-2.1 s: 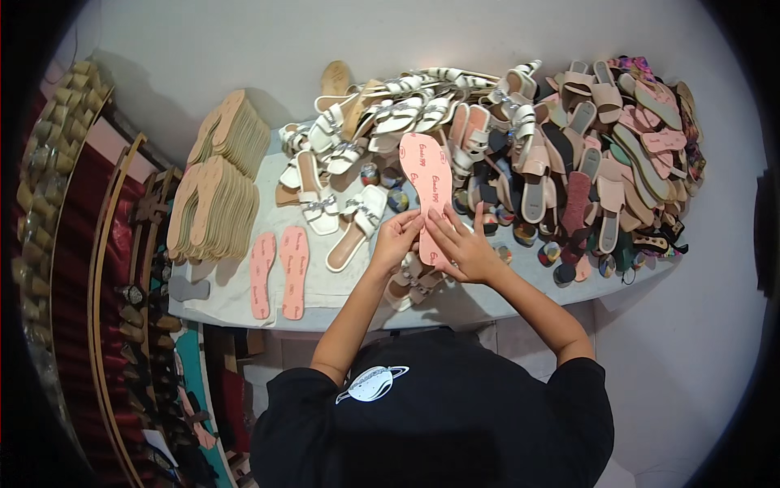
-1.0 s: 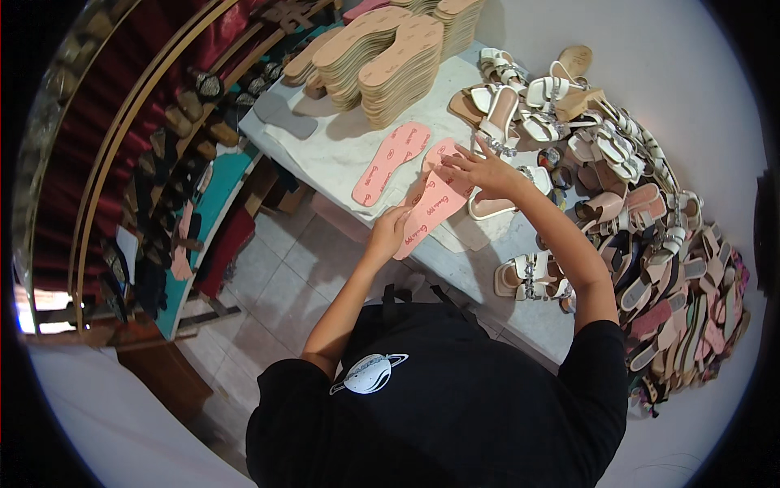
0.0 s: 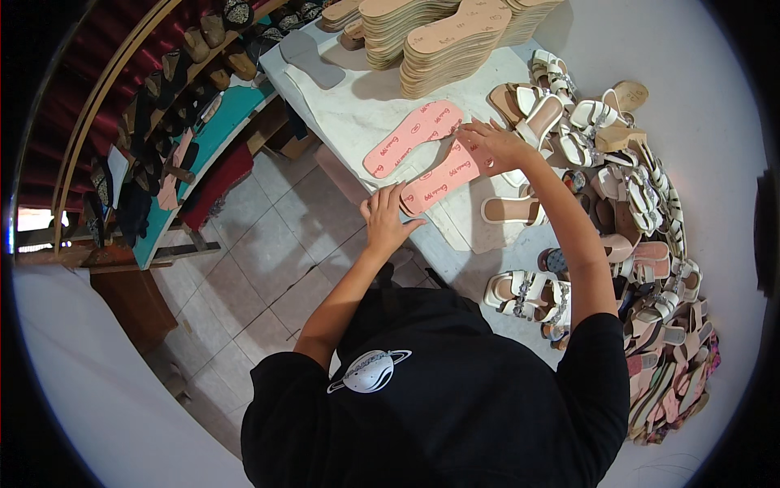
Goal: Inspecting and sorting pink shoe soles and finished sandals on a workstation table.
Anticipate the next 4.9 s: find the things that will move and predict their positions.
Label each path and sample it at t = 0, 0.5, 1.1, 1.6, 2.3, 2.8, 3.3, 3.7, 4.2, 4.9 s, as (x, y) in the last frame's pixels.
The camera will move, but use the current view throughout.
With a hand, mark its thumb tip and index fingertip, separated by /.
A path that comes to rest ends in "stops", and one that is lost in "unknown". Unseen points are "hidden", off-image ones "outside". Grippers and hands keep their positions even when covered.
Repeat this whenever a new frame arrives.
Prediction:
pink sole with red lettering: (444, 178) (441, 179) (441, 181) (442, 179) (461, 168) stops
left hand: (426, 226)/(402, 184) (426, 221)/(403, 186) (424, 220)/(403, 189) (428, 222)/(414, 196) (535, 250)/(547, 230) (587, 359)/(605, 351) (621, 399)/(634, 395) (646, 400)/(663, 394) (656, 397)/(676, 383) (674, 401)/(689, 382)
right hand: (487, 172)/(458, 134) (485, 178)/(455, 140) (485, 179)/(453, 143) (486, 181)/(457, 143) (549, 261)/(565, 243) (580, 366)/(599, 360) (610, 406)/(623, 404) (628, 410)/(639, 412) (634, 402)/(644, 404) (635, 404)/(645, 406)

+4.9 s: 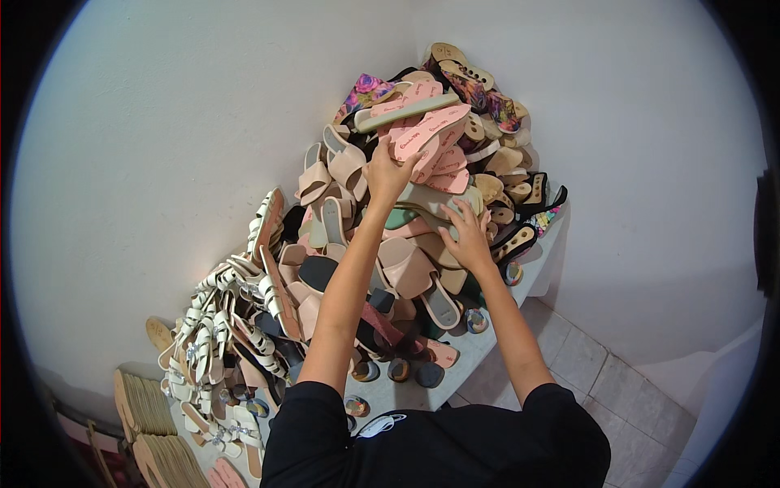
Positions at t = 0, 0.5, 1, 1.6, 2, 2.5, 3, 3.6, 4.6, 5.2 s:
pink sole with red lettering: (428, 132) (406, 171) (377, 182) (374, 200) (390, 211) (367, 297) (295, 400) (246, 461) outside outside
left hand: (419, 156)/(389, 138) (397, 206)/(365, 185) (375, 221)/(339, 196) (369, 242)/(335, 220) (381, 258)/(346, 233) (348, 344)/(349, 328) (307, 428)/(307, 421) (274, 480)/(272, 473) outside outside
right hand: (442, 232)/(443, 208) (440, 227)/(443, 201) (440, 172)/(432, 156) (432, 193)/(430, 174) (431, 196)/(428, 164) (399, 263)/(376, 249) (286, 356)/(258, 335) (299, 486)/(273, 476) (262, 477)/(240, 486) (243, 458)/(221, 476)

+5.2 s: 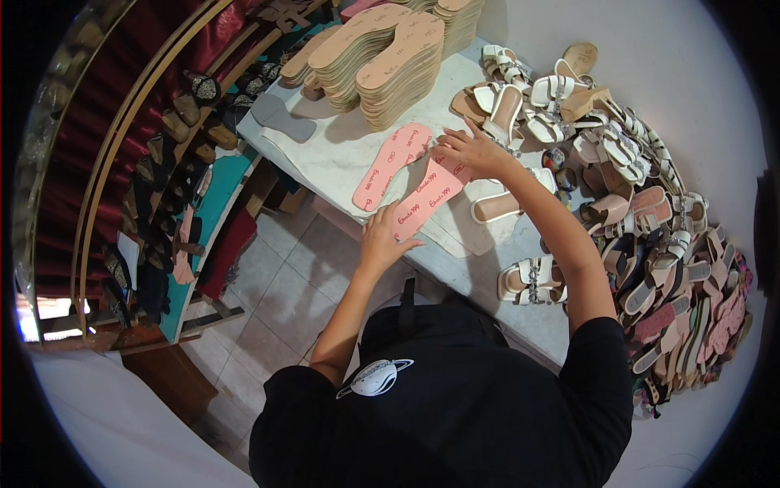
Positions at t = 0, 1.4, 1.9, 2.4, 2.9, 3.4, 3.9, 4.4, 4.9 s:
pink sole with grey backing: (729, 315) (729, 315) (729, 315) (729, 315) (729, 315) (729, 315) (727, 318) (715, 334) (703, 338)
left hand: (415, 233)/(397, 202) (418, 239)/(394, 209) (446, 233)/(428, 193) (574, 260)/(592, 230) (657, 340)/(677, 329) (686, 340)/(703, 331) (695, 317)/(714, 305) (707, 324)/(727, 316) (692, 323)/(694, 315)
right hand: (473, 179)/(432, 152) (469, 185)/(423, 158) (480, 206)/(451, 153) (587, 277)/(599, 252) (655, 355)/(671, 345) (691, 344)/(700, 348) (709, 315)/(717, 329) (689, 355)/(710, 348) (673, 348)/(685, 334)

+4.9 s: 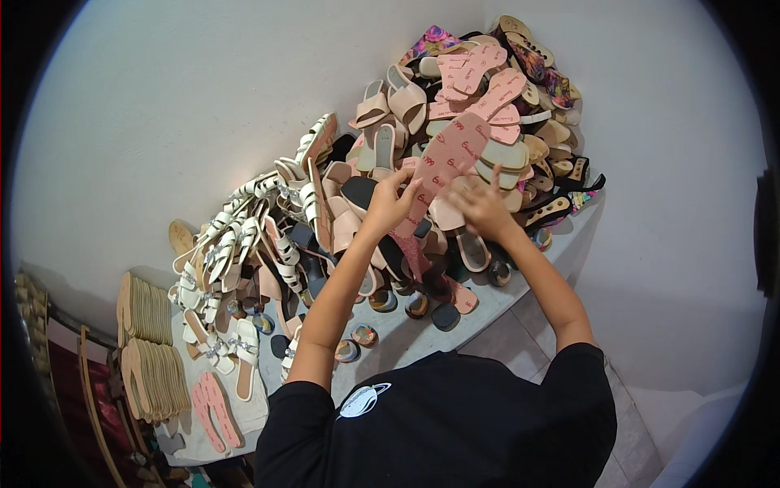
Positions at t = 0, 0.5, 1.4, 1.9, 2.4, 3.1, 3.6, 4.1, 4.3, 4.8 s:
pink sole with grey backing: (444, 162) (431, 208) (309, 265) (229, 363) (201, 422) (203, 422) stops
left hand: (420, 183)/(418, 174) (417, 227)/(422, 215) (305, 282)/(312, 267) (237, 364)/(234, 350) (224, 431)/(206, 419) (231, 437)/(214, 443) (238, 439)/(219, 444) stops
right hand: (471, 203)/(450, 184) (441, 177)/(446, 131) (349, 349)/(324, 312) (277, 342)/(226, 337) (228, 393)/(190, 392) (216, 386)/(195, 387) (219, 389)/(200, 386) (218, 390)/(199, 387) (218, 391)/(199, 388) (220, 391)/(206, 390)

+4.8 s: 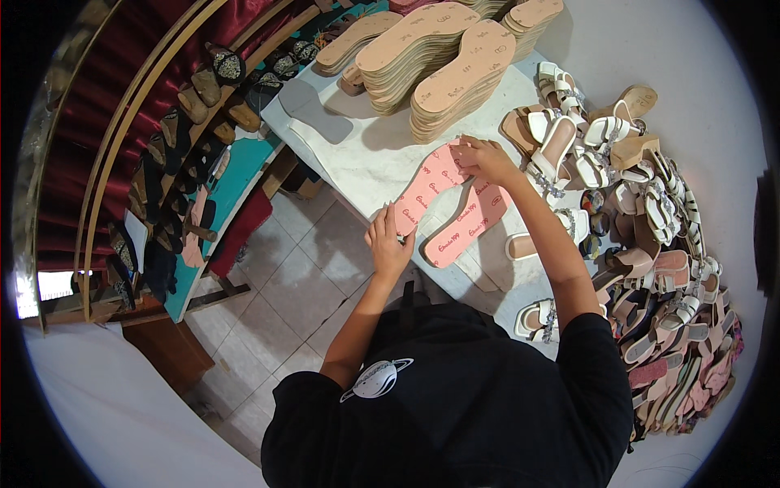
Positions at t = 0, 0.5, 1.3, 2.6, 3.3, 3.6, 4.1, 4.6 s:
pink sole with red lettering: (699, 396) (699, 396) (699, 396) (699, 396) (699, 396) (699, 396) (698, 396) (687, 408)
left hand: (414, 231)/(390, 204) (418, 231)/(391, 204) (424, 231)/(400, 200) (641, 387)/(656, 381) (673, 396)/(689, 391) (681, 390)/(695, 383) (684, 390)/(701, 380) (668, 401)/(688, 390)
right hand: (467, 176)/(453, 152) (470, 172)/(456, 151) (466, 174)/(458, 151) (634, 394)/(645, 389) (665, 404)/(675, 401) (669, 401)/(677, 399) (667, 405)/(675, 402) (674, 412)/(685, 417)

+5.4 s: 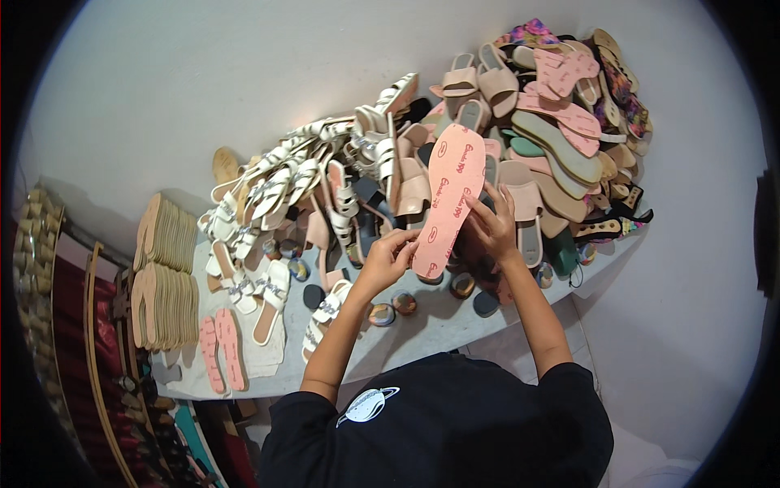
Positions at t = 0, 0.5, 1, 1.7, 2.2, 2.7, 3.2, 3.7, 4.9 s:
pink sole with red lettering: (448, 199) (364, 252) (293, 287) (237, 300) (232, 334) (228, 354) (222, 348) (227, 347) (230, 349)
left hand: (413, 243)/(419, 230) (344, 296)/(350, 284) (292, 323)/(295, 315) (256, 331)/(257, 322) (249, 358)/(249, 351) (238, 375)/(238, 367) (256, 369)/(225, 365) (261, 369)/(232, 366) (263, 380)/(234, 370)
right hand: (468, 217)/(466, 198) (404, 257)/(398, 237) (304, 267)/(291, 225) (257, 319)/(232, 283) (267, 323)/(241, 335) (249, 331)/(231, 343) (245, 331)/(229, 336) (251, 330)/(235, 337) (254, 333)/(239, 337)

